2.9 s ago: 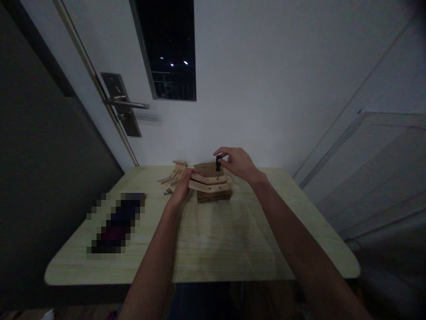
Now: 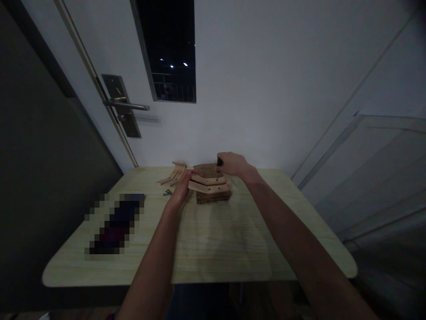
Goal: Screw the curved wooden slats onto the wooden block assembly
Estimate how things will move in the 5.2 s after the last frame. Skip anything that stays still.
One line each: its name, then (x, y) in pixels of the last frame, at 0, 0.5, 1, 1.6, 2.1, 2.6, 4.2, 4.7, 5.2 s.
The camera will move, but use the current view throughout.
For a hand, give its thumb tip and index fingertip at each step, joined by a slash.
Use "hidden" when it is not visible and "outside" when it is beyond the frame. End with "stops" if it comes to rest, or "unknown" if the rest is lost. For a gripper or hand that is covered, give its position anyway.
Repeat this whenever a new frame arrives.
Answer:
right hand: (217, 169)/(218, 163) (210, 165)/(219, 163) (212, 159)/(213, 160) (214, 162)/(210, 161) (210, 164)/(210, 159) (219, 163)/(210, 158) (213, 164)/(215, 163) (217, 165)/(211, 155) (217, 166)/(213, 160)

